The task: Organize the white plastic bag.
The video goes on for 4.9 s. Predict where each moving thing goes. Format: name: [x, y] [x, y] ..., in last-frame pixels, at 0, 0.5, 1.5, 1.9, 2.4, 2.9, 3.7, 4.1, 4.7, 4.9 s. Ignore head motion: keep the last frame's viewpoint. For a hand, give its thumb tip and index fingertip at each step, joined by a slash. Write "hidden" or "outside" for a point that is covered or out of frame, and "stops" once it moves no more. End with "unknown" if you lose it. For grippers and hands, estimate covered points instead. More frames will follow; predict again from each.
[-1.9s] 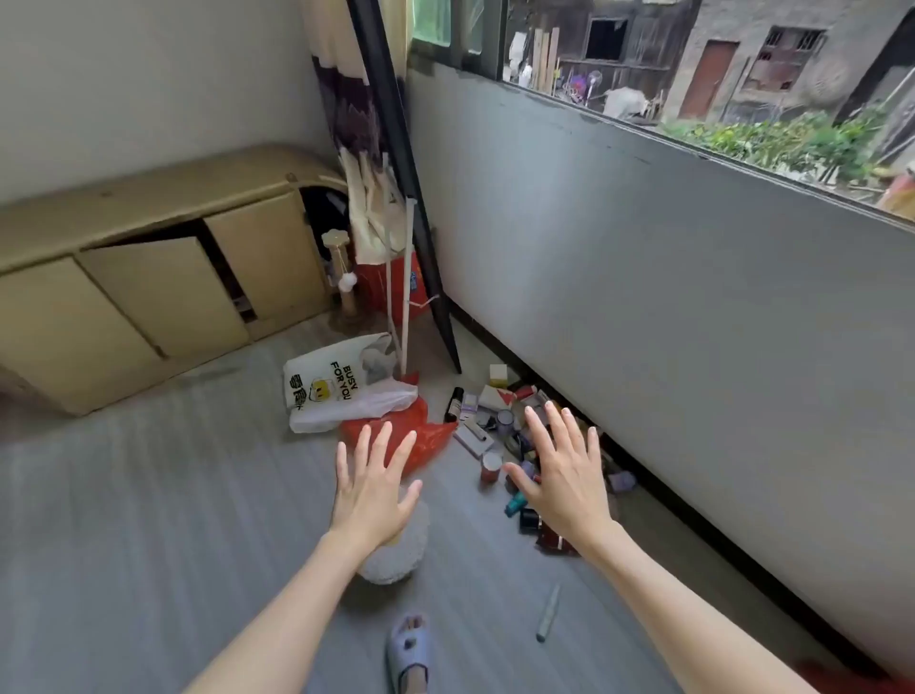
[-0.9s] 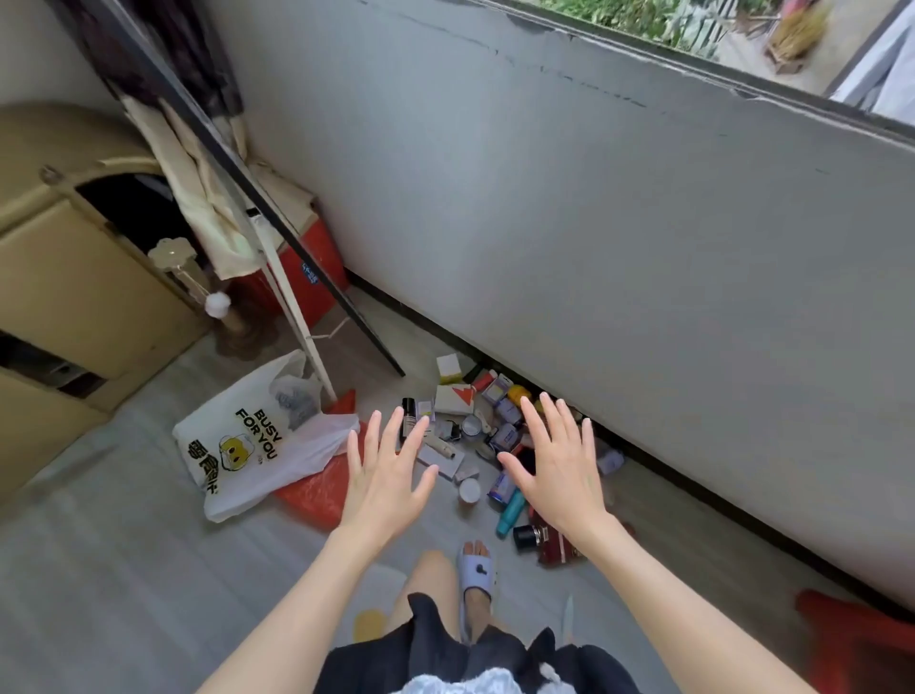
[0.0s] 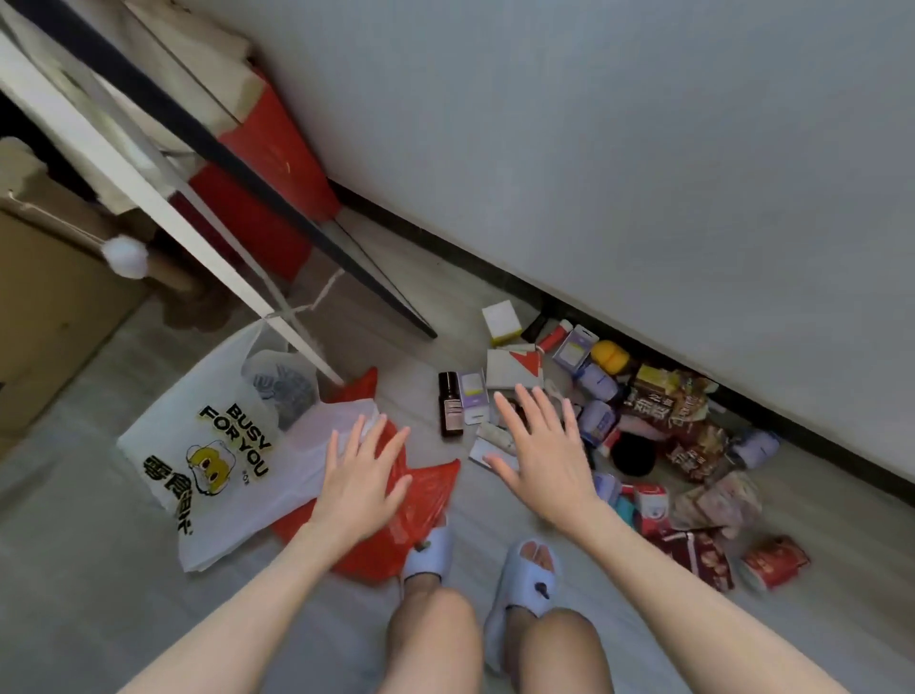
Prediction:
white printed plastic bag: [236, 446] [246, 452] [237, 567] [319, 526] [355, 479] [509, 494] [518, 493] [480, 498] [496, 569] [494, 558]
left hand: [407, 475]/[402, 431] [368, 456]/[359, 431] [346, 542]/[348, 527] [335, 511]/[340, 483] [473, 427]/[455, 461] [688, 449]/[692, 441] [554, 426]/[562, 429] [424, 412]/[427, 403] [553, 545]/[549, 523] [510, 479]/[503, 483]
right hand: [486, 454]/[501, 407] [428, 445]/[417, 412] [325, 501]/[315, 495] [341, 495]/[324, 486] [519, 536]/[525, 523] [773, 450]/[758, 424] [631, 459]/[613, 483] [637, 516]/[629, 512] [586, 496]/[580, 504] [564, 517]/[576, 524]

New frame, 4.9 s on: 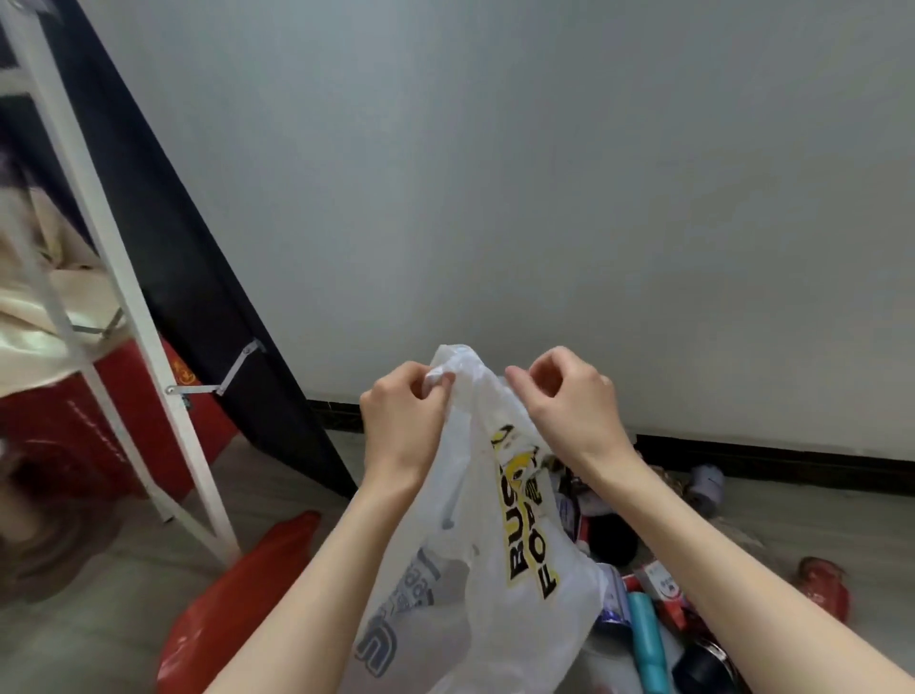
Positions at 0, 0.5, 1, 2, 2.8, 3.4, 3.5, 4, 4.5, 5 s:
white printed plastic bag: [479, 551] [427, 549] [439, 553] [457, 577] [477, 561] [484, 573] [475, 572] [438, 528] [480, 568] [498, 578]
left hand: [445, 364]/[442, 384] [374, 370]/[382, 384] [393, 378]/[369, 352] [456, 379]/[432, 413] [367, 384]/[375, 383] [476, 399]/[471, 399] [452, 389]/[450, 390] [450, 385]/[459, 399] [483, 415]/[467, 368] [462, 399]/[451, 416]
right hand: [505, 367]/[523, 383] [559, 382]/[542, 387] [538, 383]/[529, 395] [486, 436]/[506, 417] [531, 373]/[522, 395] [521, 386]/[526, 374] [503, 383]/[513, 367] [518, 395]/[517, 406] [513, 382]/[503, 393] [526, 395]/[525, 375]

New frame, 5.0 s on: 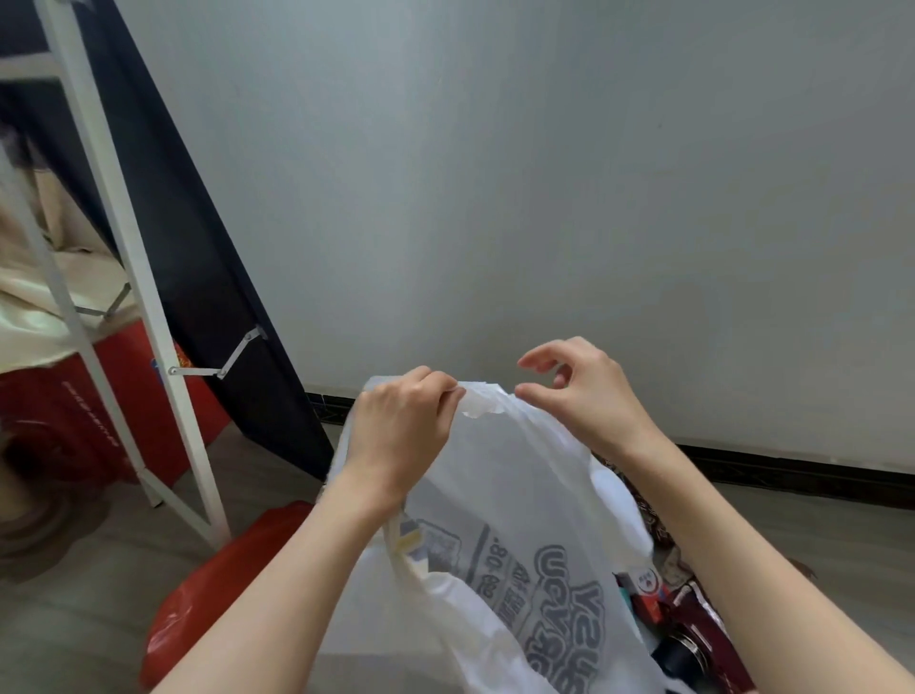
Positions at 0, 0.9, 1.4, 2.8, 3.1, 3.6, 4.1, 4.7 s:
white printed plastic bag: [486, 551] [433, 489] [506, 534] [519, 548] [531, 558] [510, 535] [508, 556] [449, 519]
left hand: [458, 384]/[447, 401] [447, 375]/[446, 379] [500, 432]/[497, 371] [469, 384]/[456, 346] [486, 395]/[470, 386] [388, 352]/[383, 373] [499, 411]/[499, 400] [395, 353]/[399, 359]
right hand: [518, 383]/[518, 365] [512, 360]/[511, 366] [524, 350]/[503, 375] [492, 373]/[486, 396] [519, 359]/[509, 377] [546, 362]/[548, 386] [516, 369]/[510, 383] [488, 419]/[508, 358]

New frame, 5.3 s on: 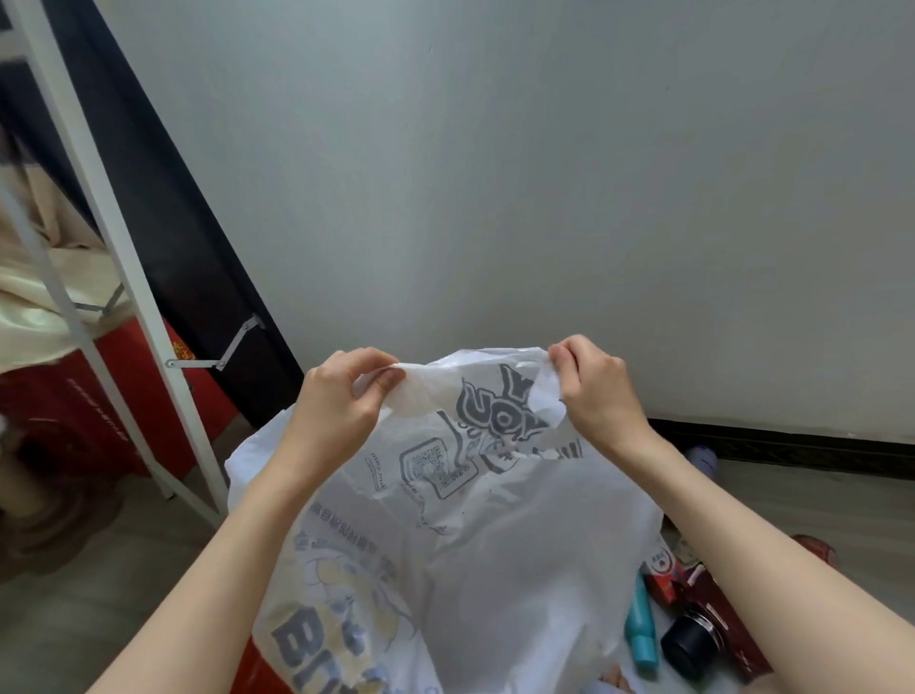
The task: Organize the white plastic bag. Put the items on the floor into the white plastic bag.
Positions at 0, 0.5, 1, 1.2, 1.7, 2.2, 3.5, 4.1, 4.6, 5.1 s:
white printed plastic bag: [457, 522] [481, 543] [450, 537] [438, 538] [429, 544] [469, 558] [472, 540] [430, 558] [349, 601] [339, 617]
left hand: [394, 365]/[400, 367] [499, 445]/[488, 359] [415, 361]/[423, 376] [415, 361]/[424, 381] [400, 342]/[402, 390] [500, 423]/[489, 379] [418, 386]/[388, 332] [371, 362]/[376, 360] [336, 474]/[355, 468] [346, 621]/[357, 546]
right hand: [556, 342]/[555, 368] [528, 332]/[516, 355] [477, 409]/[484, 348] [480, 394]/[480, 361] [456, 404]/[474, 349] [489, 361]/[488, 356] [537, 362]/[522, 373] [483, 416]/[500, 415] [415, 457]/[422, 479] [397, 476]/[401, 470]

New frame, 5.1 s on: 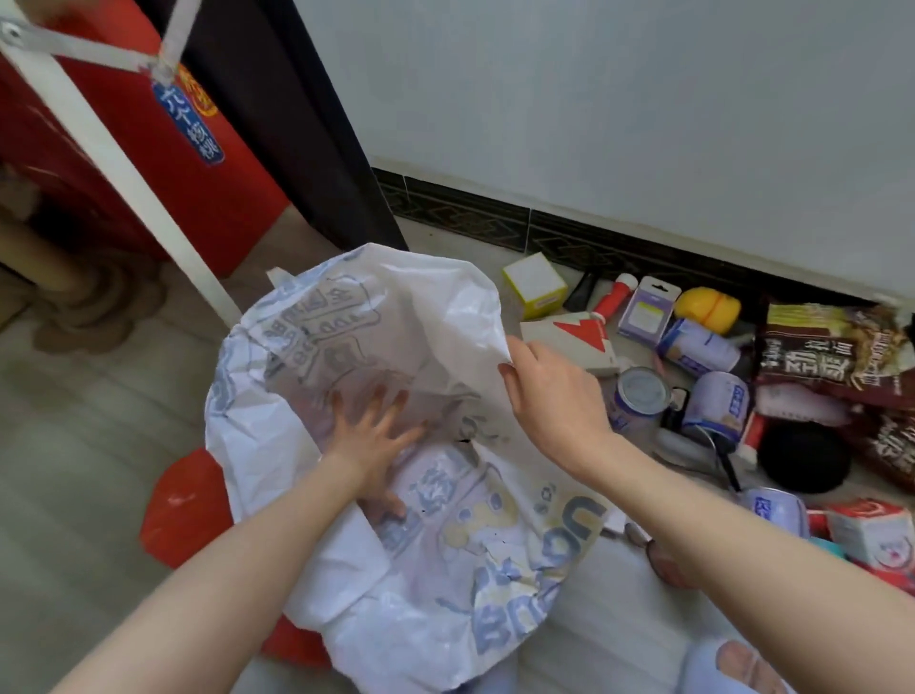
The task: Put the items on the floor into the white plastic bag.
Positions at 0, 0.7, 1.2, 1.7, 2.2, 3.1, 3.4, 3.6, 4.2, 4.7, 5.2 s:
white printed plastic bag: [400, 465] [346, 491] [326, 481] [326, 481] [326, 481] [326, 481] [326, 481] [326, 481] [253, 575] [262, 577] [279, 589]
red jar with white lid: [669, 564] [669, 564] [698, 555] [694, 560] [590, 536] [374, 509] [379, 514] stops
slim beige cosmetic tube: hidden hidden [587, 458] [574, 454] [432, 469] [311, 529] stops
brown bottle with black cap: hidden hidden hidden hidden hidden hidden hidden hidden [397, 390] [399, 399] [422, 401]
left hand: [406, 507]/[427, 415] [398, 500]/[405, 456] [617, 551]/[654, 500] [589, 471]/[608, 461] [447, 502]/[442, 466] [331, 599]/[322, 583] [348, 590]/[360, 585] [455, 548]/[480, 527] [328, 542]/[348, 537] [339, 543]/[344, 531] [338, 533]/[348, 519]
right hand: [505, 355]/[509, 341] [467, 389]/[479, 339] [702, 566]/[713, 485] [702, 579]/[708, 519] [601, 558]/[589, 458] [360, 534]/[368, 467] [388, 548]/[385, 486] [495, 488]/[492, 482] [478, 438]/[465, 430] [399, 374]/[410, 369] [420, 366]/[433, 368]

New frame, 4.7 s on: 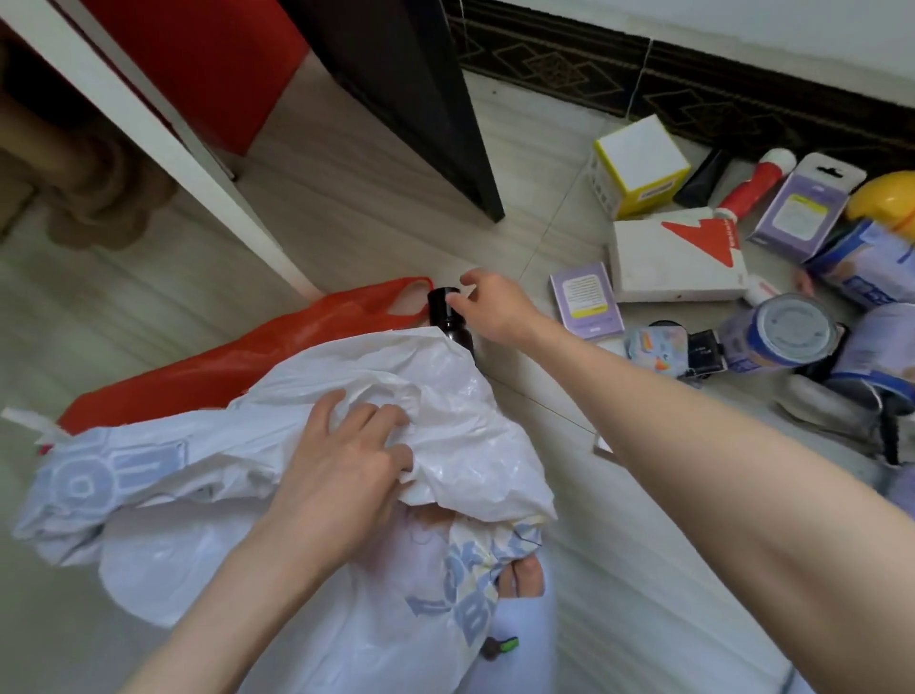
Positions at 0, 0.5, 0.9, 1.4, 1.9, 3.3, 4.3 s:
white printed plastic bag: [307, 494] [325, 505] [315, 462] [340, 434] [373, 409] [349, 406] [349, 406]
brown bottle with black cap: [450, 322] [479, 327] [644, 374] [486, 442] [448, 393] [466, 404] [466, 404]
flat white box: [672, 430] [672, 430] [672, 430] [672, 430] [672, 430] [672, 447] [391, 429]
small pink box: [782, 484] [782, 484] [782, 484] [782, 484] [782, 484] [771, 478] [501, 443]
left hand: [382, 494]/[387, 486] [380, 482]/[391, 471] [483, 349]/[469, 352] [400, 348]/[447, 302] [395, 359]/[386, 282] [658, 500]/[665, 419] [412, 489]/[372, 445]
right hand: [450, 290]/[463, 282] [477, 281]/[493, 283] [649, 298]/[689, 260] [489, 420]/[528, 359] [476, 380]/[503, 384] [754, 508]/[791, 437] [470, 480]/[504, 414]

